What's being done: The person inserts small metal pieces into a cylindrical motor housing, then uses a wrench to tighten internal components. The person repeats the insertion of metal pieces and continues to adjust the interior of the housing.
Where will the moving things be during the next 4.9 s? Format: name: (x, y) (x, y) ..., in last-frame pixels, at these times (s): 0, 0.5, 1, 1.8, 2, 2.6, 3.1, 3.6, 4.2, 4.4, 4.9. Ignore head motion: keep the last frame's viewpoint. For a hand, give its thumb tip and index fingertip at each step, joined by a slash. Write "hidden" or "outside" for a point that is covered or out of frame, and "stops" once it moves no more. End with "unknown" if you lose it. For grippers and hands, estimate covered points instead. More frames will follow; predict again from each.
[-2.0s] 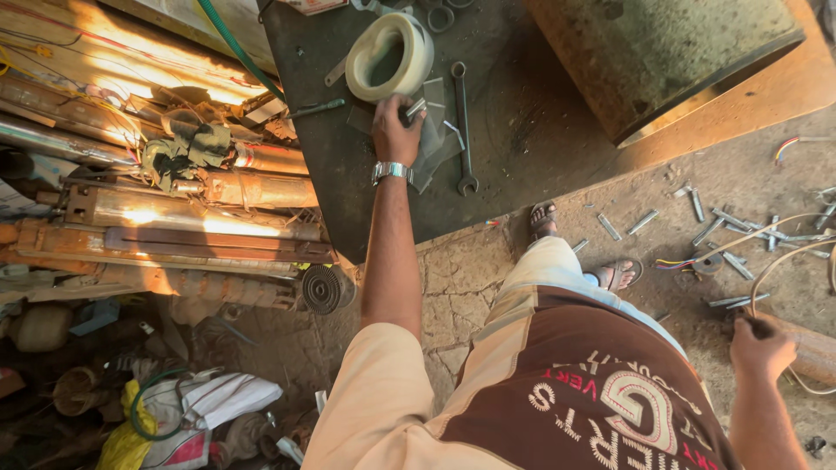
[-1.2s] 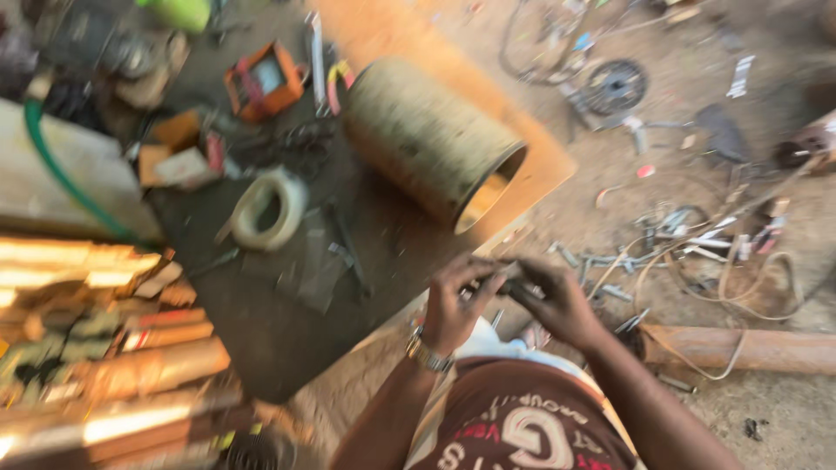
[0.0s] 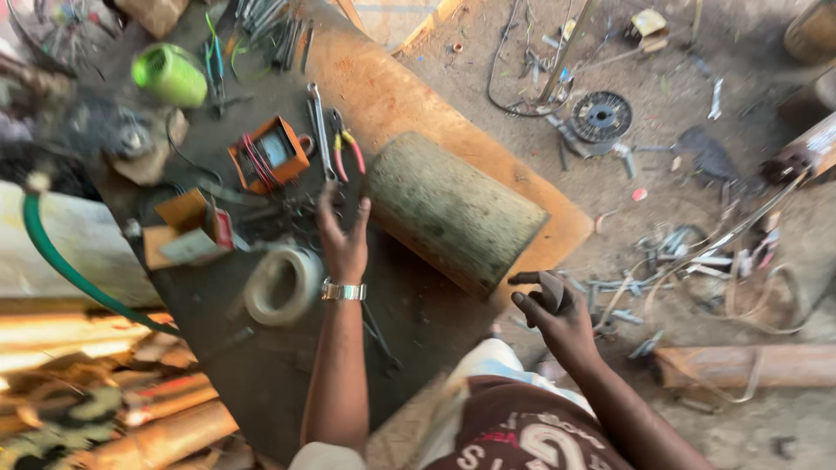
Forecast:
rusty cylindrical motor housing: (455, 213) (453, 219) (469, 219) (435, 227) (435, 227) (441, 224) (448, 237) (459, 236) stops
translucent insulation strip: (549, 292) (526, 318) (566, 284) hidden hidden (494, 307) (524, 301) (545, 320) (574, 346) (574, 340) (584, 374)
left hand: (366, 205)/(345, 192) (366, 214)/(370, 219) (407, 155)/(378, 184) (328, 195)/(307, 176) (353, 203)/(328, 179) (349, 190)/(346, 211) (371, 178)/(353, 211) (407, 238)/(409, 231) (564, 332)/(562, 326) (565, 338)/(568, 332) (583, 385)/(576, 360)
right hand: (519, 300)/(520, 287) (502, 314)/(504, 320) (543, 288)/(535, 286) (610, 339)/(608, 334) (556, 352)/(552, 329) (479, 320)/(475, 315) (502, 301)/(496, 300) (557, 322)/(536, 302) (568, 368)/(584, 316) (572, 373)/(578, 332) (586, 393)/(581, 366)

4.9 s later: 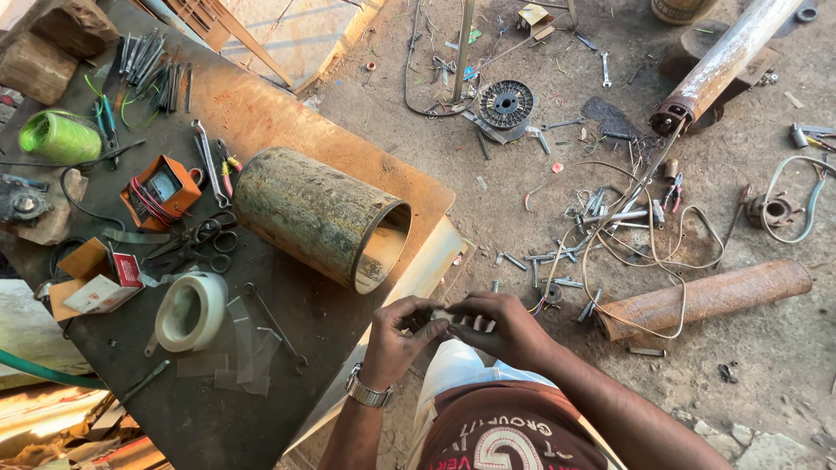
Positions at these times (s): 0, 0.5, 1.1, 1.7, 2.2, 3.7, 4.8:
translucent insulation strip: (451, 317) (454, 328) (390, 239) hidden hidden hidden hidden
left hand: (448, 326)/(442, 306) (452, 327)/(444, 320) (343, 168)/(333, 174) (353, 172)/(343, 178) (355, 172)/(346, 179) (355, 171)/(347, 181) (347, 181)/(341, 187)
right hand: (455, 333)/(450, 312) (461, 338)/(453, 328) (390, 250)/(394, 239) (383, 252)/(381, 243) (390, 244)/(390, 244) (401, 252)/(401, 243) (392, 259)/(391, 244)

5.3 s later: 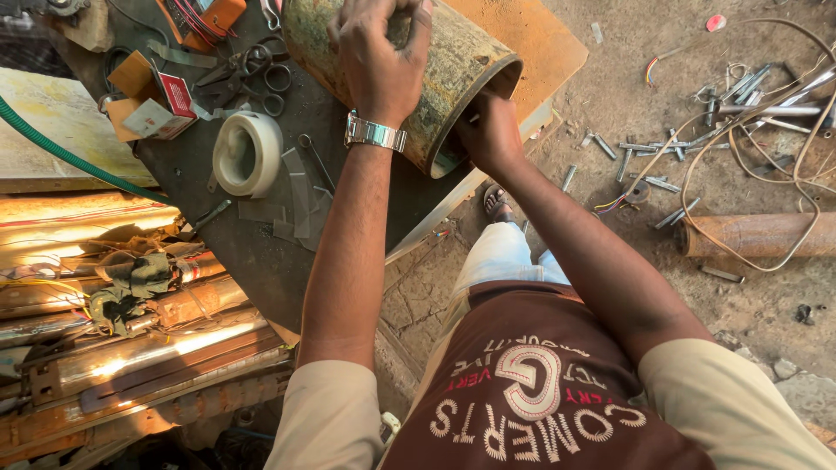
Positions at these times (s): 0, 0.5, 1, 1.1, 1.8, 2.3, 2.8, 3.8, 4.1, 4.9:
rusty cylindrical motor housing: (410, 70) (410, 73) (410, 75) (397, 90) stops
translucent insulation strip: hidden hidden hidden hidden (304, 187) (297, 182) (308, 207) (526, 253) (539, 228) (501, 225)
left hand: (427, 3)/(418, 14) (422, 8)/(412, 12) (410, 5)/(396, 3) (373, 12)/(361, 1) (317, 201)/(289, 187) (306, 197)/(286, 173) (311, 188)/(297, 186) (499, 249)/(511, 235) (490, 235)/(497, 225) (480, 227)/(480, 207)
right hand: (456, 117)/(458, 106) (455, 119)/(456, 106) (454, 117)/(457, 101) (470, 123)/(473, 103) (673, 249)/(691, 249) (662, 236)/(673, 236) (657, 230)/(671, 232) (520, 243)/(512, 241) (538, 218)/(526, 196) (491, 239)/(493, 210)

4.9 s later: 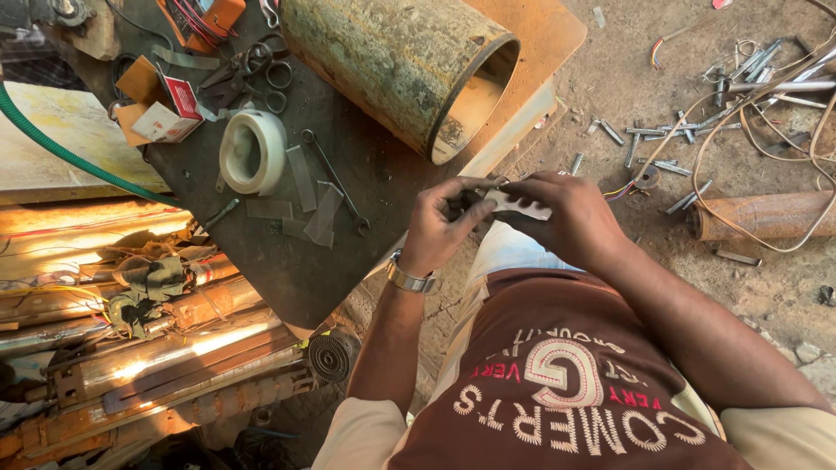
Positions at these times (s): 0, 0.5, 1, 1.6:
rusty cylindrical motor housing: (398, 65) (398, 65) (398, 65) (434, 46)
translucent insulation strip: (515, 204) (515, 211) (506, 118) hidden
left hand: (493, 207)/(492, 187) (494, 216)/(491, 206) (428, 120)/(422, 109) (457, 3)/outside
right hand: (505, 219)/(505, 189) (508, 229)/(503, 196) (496, 126)/(499, 105) (483, 111)/(480, 92)

